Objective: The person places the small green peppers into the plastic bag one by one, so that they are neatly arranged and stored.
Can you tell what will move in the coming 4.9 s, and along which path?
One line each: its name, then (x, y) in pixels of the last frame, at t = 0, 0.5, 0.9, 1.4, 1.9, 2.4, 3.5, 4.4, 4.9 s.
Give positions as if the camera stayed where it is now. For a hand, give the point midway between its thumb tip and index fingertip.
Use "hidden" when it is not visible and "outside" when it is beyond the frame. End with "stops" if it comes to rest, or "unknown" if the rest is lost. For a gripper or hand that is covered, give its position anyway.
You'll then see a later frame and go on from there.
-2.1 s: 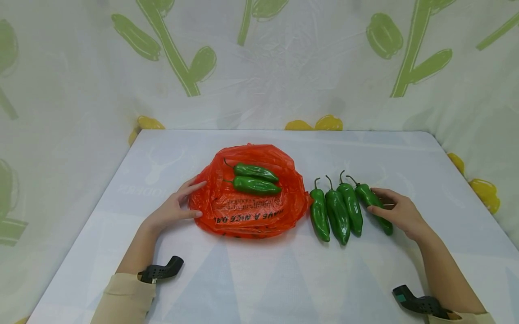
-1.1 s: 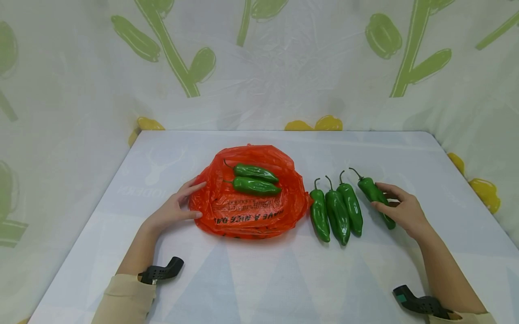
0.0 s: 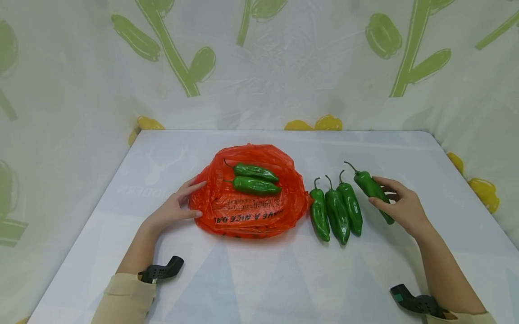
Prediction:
small green pepper: (374, 195) (356, 186) (337, 179) (313, 178) (279, 184) (258, 196) (251, 203) stops
right hand: (371, 189) (353, 181) (335, 176) (310, 177) (276, 185) (252, 196) (243, 203) (256, 194) (271, 188)

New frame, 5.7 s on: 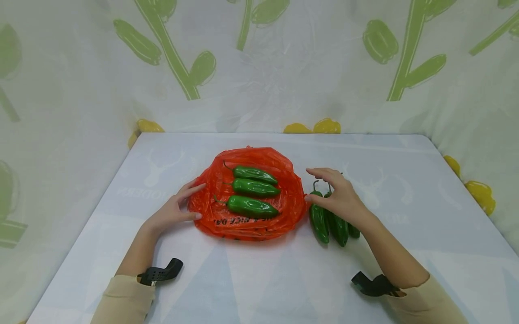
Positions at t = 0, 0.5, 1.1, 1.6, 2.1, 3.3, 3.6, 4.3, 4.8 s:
small green pepper: (354, 229) (354, 229) (354, 229) (354, 229) (350, 206) (354, 195) (349, 190) (324, 180) (302, 179)
right hand: (306, 186) (331, 186) (347, 192) (348, 196) (348, 196) (353, 187) (348, 182) (324, 173) (301, 173)

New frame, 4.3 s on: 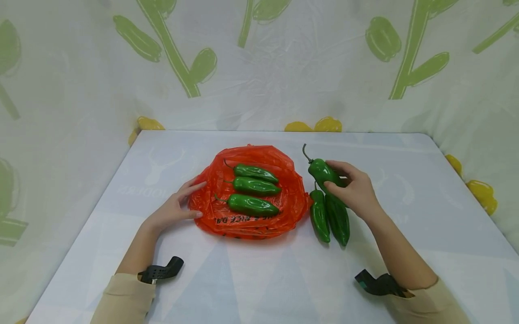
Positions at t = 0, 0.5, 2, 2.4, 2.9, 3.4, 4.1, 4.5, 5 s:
small green pepper: (327, 180) (305, 179) (250, 214) (252, 217) stops
right hand: (325, 172) (302, 172) (241, 216) (241, 218) (243, 214) (249, 206) (277, 194) (300, 189) (325, 188)

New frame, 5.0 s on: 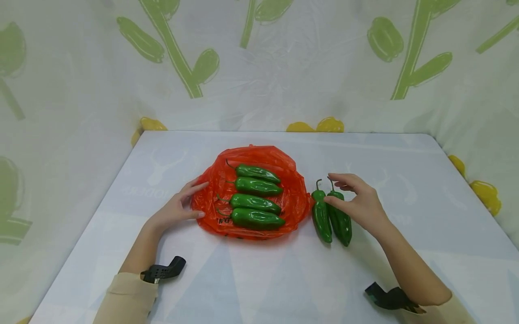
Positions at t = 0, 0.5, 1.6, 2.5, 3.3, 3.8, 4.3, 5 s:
small green pepper: (340, 218) (340, 218) (341, 217) (344, 208) (331, 191) (313, 180) (294, 177) (272, 175)
right hand: (327, 189) (340, 190) (335, 201) (337, 190) (323, 172) (304, 165) (282, 163) (260, 165)

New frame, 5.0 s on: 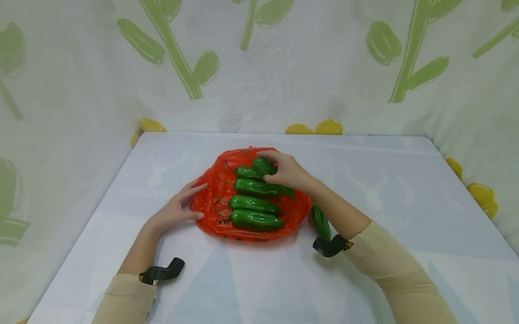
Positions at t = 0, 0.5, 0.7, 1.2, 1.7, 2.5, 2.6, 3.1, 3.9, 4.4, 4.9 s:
small green pepper: (272, 176) (260, 173) (259, 173) (260, 176) stops
right hand: (259, 166) (250, 168) (249, 170) (248, 173) (250, 171) (265, 171) (267, 172) (283, 180) (310, 199) (317, 200) (314, 204)

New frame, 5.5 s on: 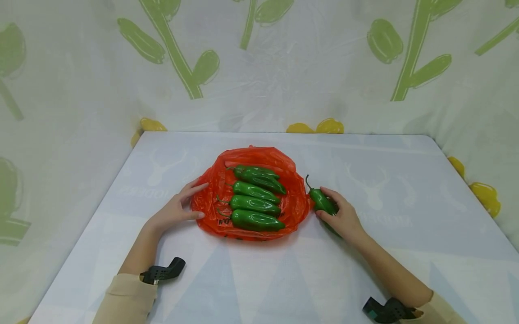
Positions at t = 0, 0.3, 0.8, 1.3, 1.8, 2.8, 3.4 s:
small green pepper: (326, 210) (328, 206) (328, 200) (319, 189) (301, 179) (262, 187) hidden
right hand: (318, 200) (321, 197) (321, 189) (312, 178) (293, 170) (253, 185) unknown

